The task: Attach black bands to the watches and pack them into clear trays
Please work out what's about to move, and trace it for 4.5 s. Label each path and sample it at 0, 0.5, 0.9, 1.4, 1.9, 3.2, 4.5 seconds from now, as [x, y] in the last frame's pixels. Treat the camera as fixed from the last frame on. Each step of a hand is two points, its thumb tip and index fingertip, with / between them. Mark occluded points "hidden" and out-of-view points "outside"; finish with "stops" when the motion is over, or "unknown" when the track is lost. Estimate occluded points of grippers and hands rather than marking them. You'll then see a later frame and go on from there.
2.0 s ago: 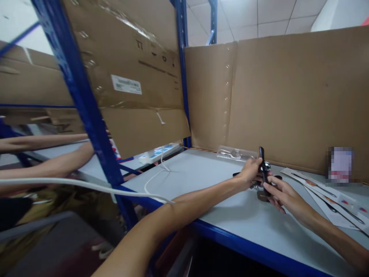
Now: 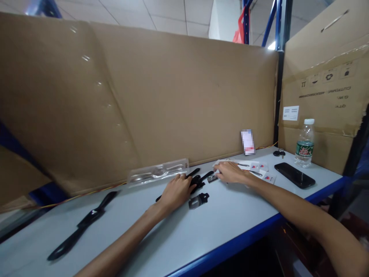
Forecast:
black two-handled spokeshave: [190, 183] [191, 184] [190, 185] [181, 176] [184, 184] [188, 181] [194, 182]
gray metal blade: [212, 178] [211, 179] [211, 179] [212, 179] [211, 179] [197, 178] [191, 181]
left hand: [195, 184]/[192, 185] [196, 184]/[194, 184] [193, 184]/[193, 187] [192, 174]/[187, 176] [186, 183]/[188, 180] [187, 178]/[191, 183] [191, 177]/[195, 187]
right hand: [217, 174]/[216, 172] [213, 181]/[213, 178] [215, 180]/[216, 178] [220, 177]/[222, 176] [214, 182]/[213, 179] [199, 176]/[206, 173] [195, 183]/[201, 183]

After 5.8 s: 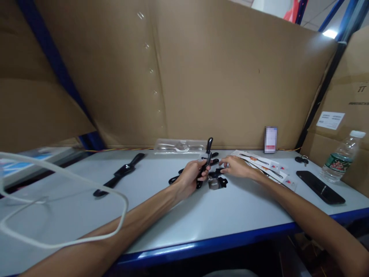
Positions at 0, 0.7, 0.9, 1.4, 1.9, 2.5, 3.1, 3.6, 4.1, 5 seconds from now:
black two-handled spokeshave: [205, 160] [218, 168] [219, 170] [219, 173] [220, 171] [223, 170] [222, 177] [222, 180] [222, 185] [221, 181]
gray metal blade: [205, 157] [218, 165] hidden hidden hidden hidden hidden hidden hidden hidden
small black cap plate: [221, 169] [232, 159] [221, 167] [221, 169] [224, 168] [226, 167] [225, 170] hidden hidden hidden
small silver screw: hidden hidden hidden hidden [243, 164] [243, 164] [229, 166] hidden hidden [223, 174]
left hand: [208, 162]/[211, 163] [217, 168]/[223, 172] [219, 168]/[224, 172] [223, 170]/[219, 173] [223, 172]/[219, 176] [226, 173]/[224, 176] [228, 176]/[224, 178] [231, 177]/[225, 179] [231, 183]/[229, 181] [224, 174]/[225, 180]
right hand: [223, 171]/[221, 168] [232, 155]/[232, 151] [221, 160]/[223, 161] [223, 161]/[224, 160] [252, 179]/[249, 176] [252, 176]/[251, 179] [229, 166]/[230, 168] [226, 169]/[226, 172] [226, 172]/[225, 176] [224, 170]/[231, 178]

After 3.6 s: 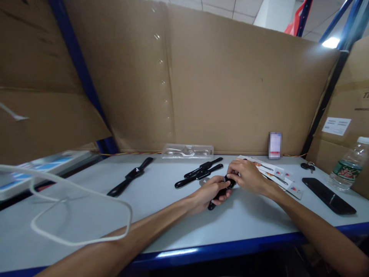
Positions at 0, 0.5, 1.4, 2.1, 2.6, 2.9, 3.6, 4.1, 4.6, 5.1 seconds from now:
black two-handled spokeshave: [225, 185] [226, 190] [225, 186] [226, 186] [226, 187] [226, 187] [227, 187] [226, 187] [227, 186] [226, 177]
left hand: [235, 183]/[229, 185] [234, 189]/[232, 187] [228, 179]/[229, 185] [224, 170]/[229, 184] [227, 170]/[231, 183] [227, 170]/[232, 183] [226, 169]/[232, 184] [227, 169]/[232, 183] [228, 170]/[234, 182] [227, 165]/[232, 172]

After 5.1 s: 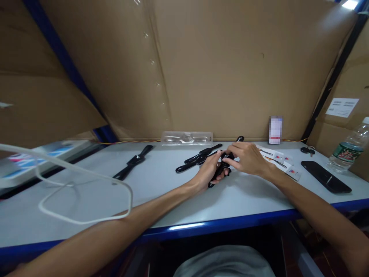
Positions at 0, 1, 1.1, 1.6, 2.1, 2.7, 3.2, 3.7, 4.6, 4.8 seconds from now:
black two-handled spokeshave: [225, 161] [225, 153] [225, 152] [225, 155] [226, 154] [226, 154] [215, 142] hidden hidden [148, 164]
left hand: [226, 149]/[231, 156] [225, 153]/[225, 155] [227, 154]/[226, 155] [231, 156]/[229, 158] [232, 157]/[228, 153] [231, 156]/[227, 155] [217, 141]/[212, 144] unknown
right hand: [225, 157]/[228, 155] [239, 136]/[243, 146] [236, 137]/[237, 148] [224, 147]/[228, 155] [225, 146]/[231, 157] [225, 145]/[233, 158] [233, 139]/[232, 154] [240, 137]/[243, 145] [243, 144]/[247, 149] [243, 144]/[247, 149]

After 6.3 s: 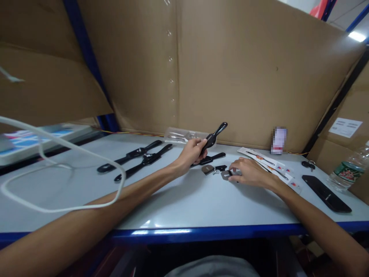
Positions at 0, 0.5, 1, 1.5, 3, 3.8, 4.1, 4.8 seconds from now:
black two-handled spokeshave: [209, 142] [212, 147] [211, 150] [219, 153] [226, 156] [219, 156] [221, 157] [228, 168]
gray metal blade: [227, 175] [229, 176] [231, 164] [235, 159] [226, 155] [219, 154] [221, 156] [227, 170]
small black cap plate: [236, 177] [236, 177] [236, 177] [236, 177] [236, 177] [236, 177] [247, 182] [233, 164]
left hand: [208, 139]/[207, 146] [211, 147]/[218, 151] [218, 153]/[211, 153] [222, 155]/[220, 158] [228, 155]/[224, 164] [220, 154]/[215, 161] [221, 157]/[217, 163] [226, 170]/[227, 173]
right hand: [230, 178]/[230, 174] [230, 183]/[232, 172] [230, 167]/[239, 169] [230, 156]/[236, 162] [230, 158]/[232, 165] [246, 176]/[241, 172] [245, 185]/[241, 182] [232, 162]/[234, 160]

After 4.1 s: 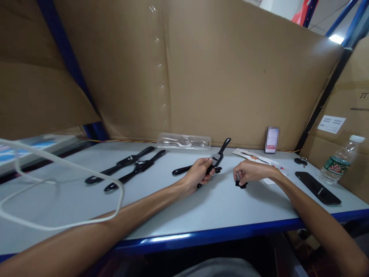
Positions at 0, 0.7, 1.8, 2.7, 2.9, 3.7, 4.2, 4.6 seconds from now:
black two-handled spokeshave: [216, 160] [223, 171] [222, 170] [225, 174] [225, 174] [220, 178] stops
gray metal blade: [216, 158] [222, 172] hidden hidden hidden hidden hidden hidden
small black cap plate: [241, 183] [225, 167] [225, 169] [226, 172] [225, 172] hidden hidden hidden
small silver screw: hidden hidden [245, 162] [247, 154] [240, 149] [220, 172] [222, 176] [222, 175]
left hand: [215, 160]/[211, 166] [220, 172]/[222, 175] [224, 173]/[216, 176] [227, 175]/[220, 178] [228, 174]/[220, 178] [228, 177]/[221, 179] [225, 182]/[222, 180] [224, 179]/[220, 179]
right hand: [241, 186]/[236, 183] [225, 164]/[228, 162] [245, 151]/[243, 153] [251, 156]/[246, 157] [241, 150]/[239, 151] [225, 170]/[219, 174] [223, 172]/[221, 174] [224, 170]/[227, 173]

